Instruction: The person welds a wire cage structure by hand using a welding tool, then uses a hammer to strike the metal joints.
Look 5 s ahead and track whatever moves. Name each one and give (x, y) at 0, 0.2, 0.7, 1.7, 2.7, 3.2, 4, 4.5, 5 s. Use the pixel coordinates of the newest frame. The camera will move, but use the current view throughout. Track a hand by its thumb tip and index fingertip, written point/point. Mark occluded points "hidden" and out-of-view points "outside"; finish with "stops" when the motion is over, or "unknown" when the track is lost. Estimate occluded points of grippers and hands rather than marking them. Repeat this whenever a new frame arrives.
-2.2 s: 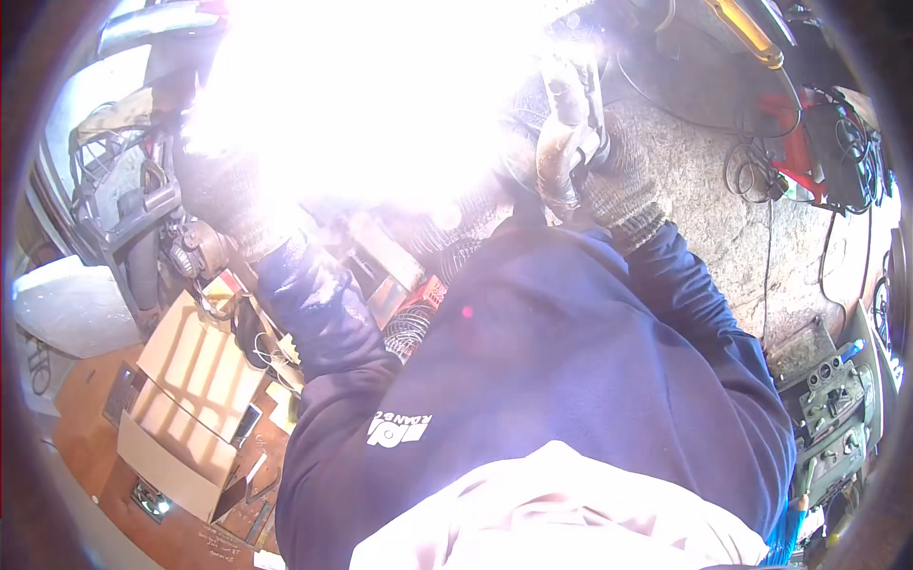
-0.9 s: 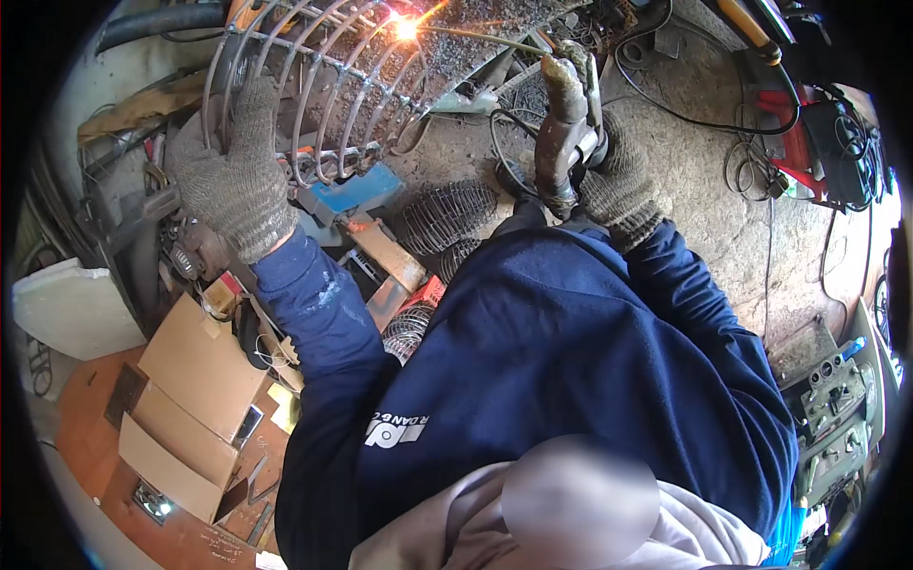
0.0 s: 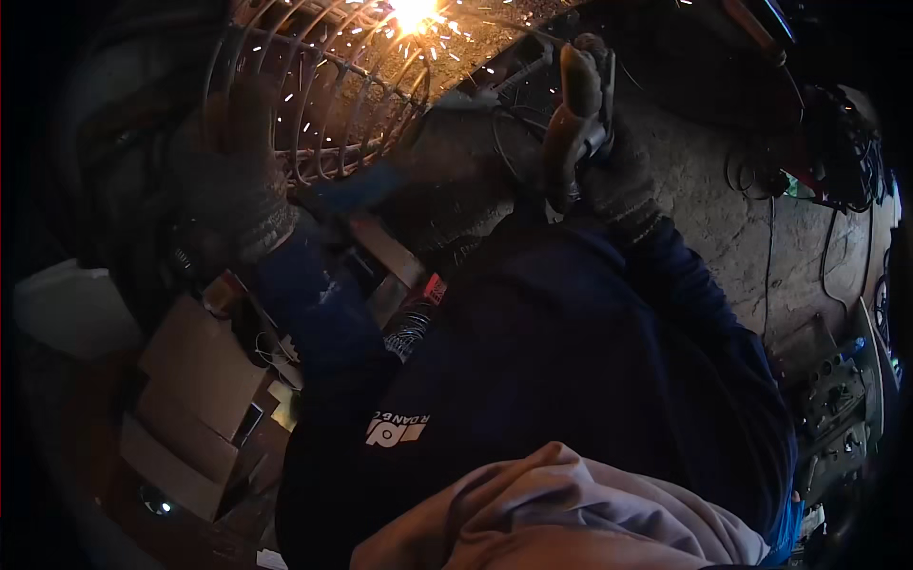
left hand: (251, 89)/(226, 87) (256, 97)/(233, 92) (273, 65)/(248, 89) (262, 70)/(236, 105) (273, 70)/(240, 95) (254, 73)/(226, 92) (269, 71)/(238, 93) (274, 67)/(248, 94) (266, 83)/(228, 96)
right hand: (565, 147)/(578, 108) (559, 154)/(573, 111) (560, 162)/(569, 118) (571, 156)/(575, 130) (556, 157)/(557, 126) (562, 144)/(547, 125) (554, 165)/(567, 121) (552, 163)/(563, 114) (571, 151)/(569, 122)

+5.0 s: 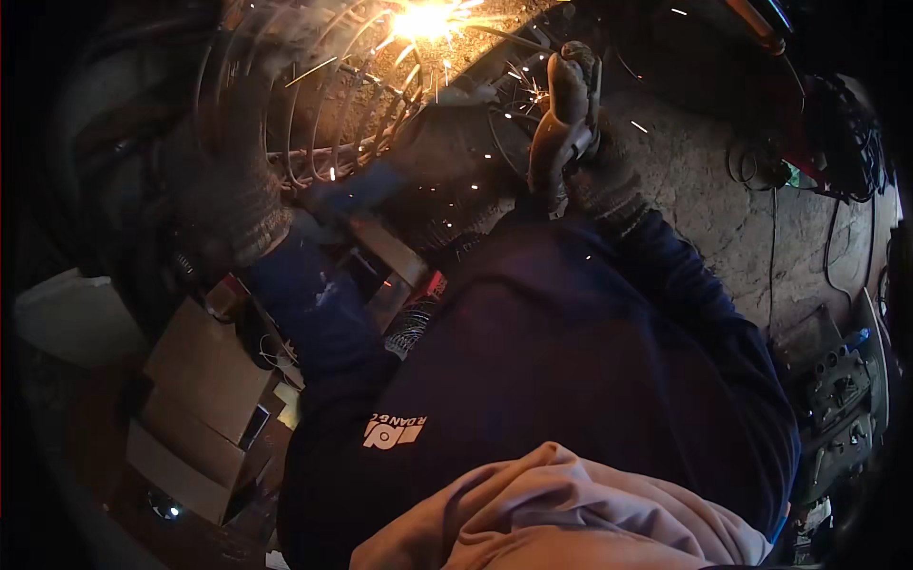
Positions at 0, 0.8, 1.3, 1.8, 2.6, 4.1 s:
welding electrode holder with rod: (564, 123) (547, 128) (543, 124) (541, 122) stops
left hand: (251, 97)/(216, 112) (248, 88)/(226, 115) (251, 86)/(228, 112) (226, 110)/(199, 136) (240, 83)/(215, 108) (244, 78)/(223, 103)
right hand: (555, 148)/(554, 119) (536, 164)/(545, 121) (534, 165)/(539, 120) (539, 141)/(532, 127) (534, 148)/(539, 110) (534, 152)/(538, 112)

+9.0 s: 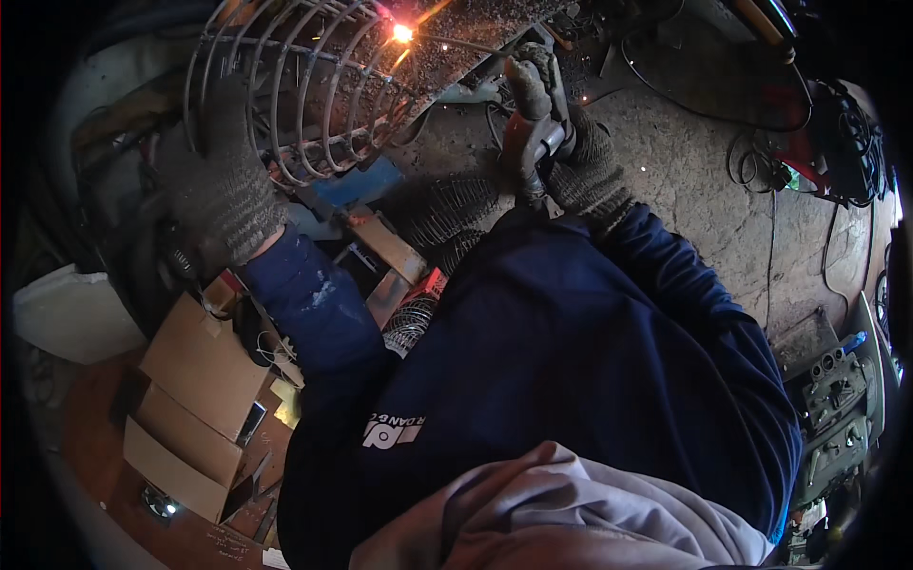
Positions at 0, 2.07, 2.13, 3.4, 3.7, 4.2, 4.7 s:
left hand: (232, 89)/(207, 110) (229, 86)/(202, 109) (228, 87)/(204, 110) (229, 81)/(203, 109) (229, 76)/(206, 105) (223, 87)/(195, 119) (229, 85)/(177, 95)
right hand: (535, 144)/(534, 108) (532, 153)/(535, 111) (527, 158)/(531, 114) (539, 140)/(542, 102) (523, 153)/(530, 111) (522, 119)/(505, 115) (522, 149)/(532, 105)

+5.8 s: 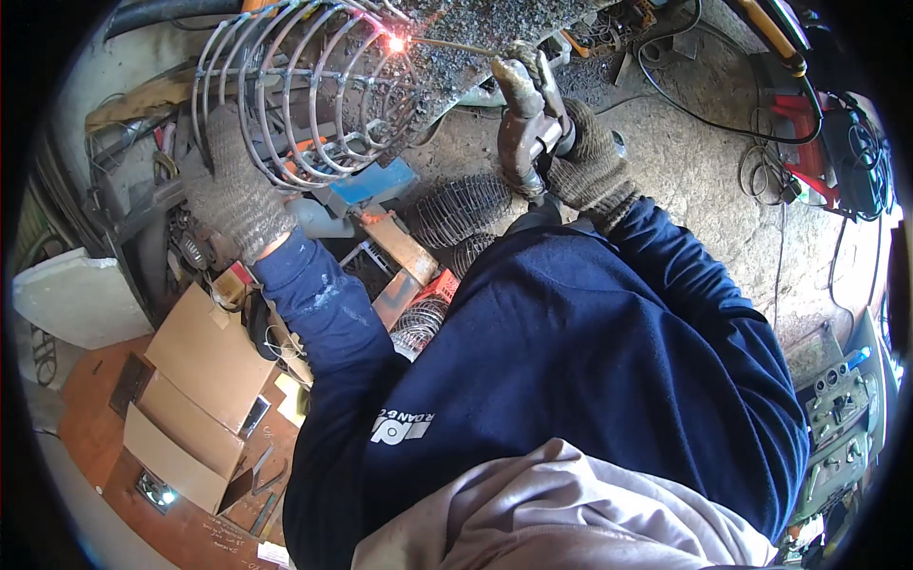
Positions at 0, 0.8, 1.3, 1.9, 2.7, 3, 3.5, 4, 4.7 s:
wire cage: (302, 91) (302, 96) (302, 96) (306, 92) (311, 84) (314, 81) (341, 64) (350, 65) (345, 73)
welding electrode holder with rod: (529, 121) (517, 121) (515, 121) (534, 114) (574, 120) (600, 118) (572, 123) (561, 132) (551, 128)
left hand: (225, 113)/(209, 123) (221, 112)/(213, 128) (228, 109)/(206, 117) (237, 103)/(208, 115) (236, 99)/(229, 109) (229, 92)/(229, 105) (252, 62)/(253, 87) (250, 53)/(264, 78) (247, 61)/(260, 81)
right hand: (531, 159)/(537, 105) (519, 155)/(520, 107) (512, 161)/(517, 110) (515, 155)/(519, 114) (558, 142)/(560, 107) (581, 141)/(589, 109) (567, 157)/(572, 109) (554, 163)/(565, 116) (547, 158)/(560, 112)

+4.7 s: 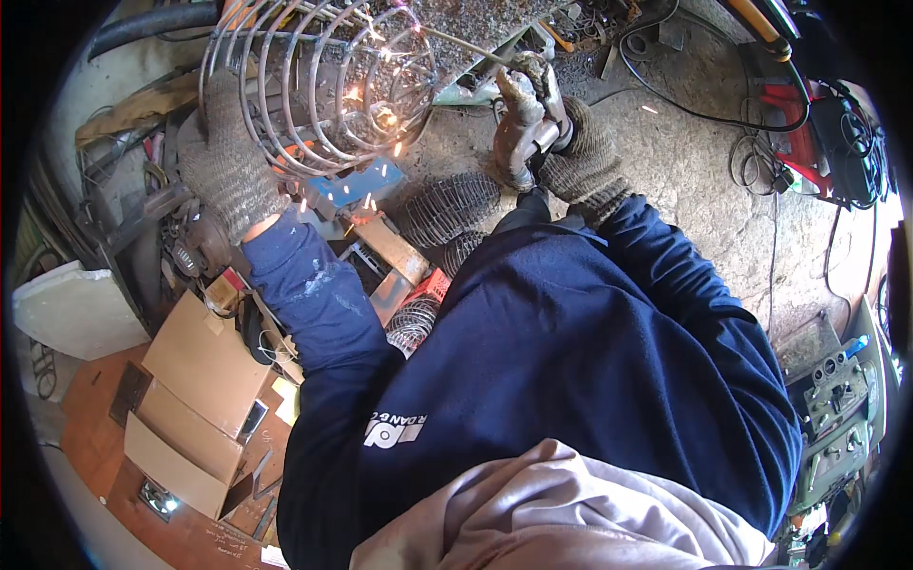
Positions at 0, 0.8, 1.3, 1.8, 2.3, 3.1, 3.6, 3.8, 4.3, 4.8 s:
welding electrode holder with rod: (526, 123) (563, 111) (542, 121) (537, 119) (538, 116) (539, 112) (528, 116) (522, 119) (536, 117) (549, 116)
left hand: (221, 75)/(237, 92) (224, 71)/(235, 87) (226, 70)/(237, 91) (230, 66)/(239, 87) (228, 77)/(224, 107) (231, 65)/(231, 88) (229, 64)/(241, 86) (224, 68)/(237, 90) (231, 62)/(237, 88) (236, 61)/(235, 88)
right hand: (524, 153)/(536, 107) (542, 140)/(550, 100) (534, 150)/(540, 111) (531, 149)/(534, 102) (523, 141)/(521, 104) (527, 142)/(537, 99) (520, 154)/(536, 101) (514, 155)/(529, 99) (516, 136)/(522, 101) (533, 132)/(541, 96)

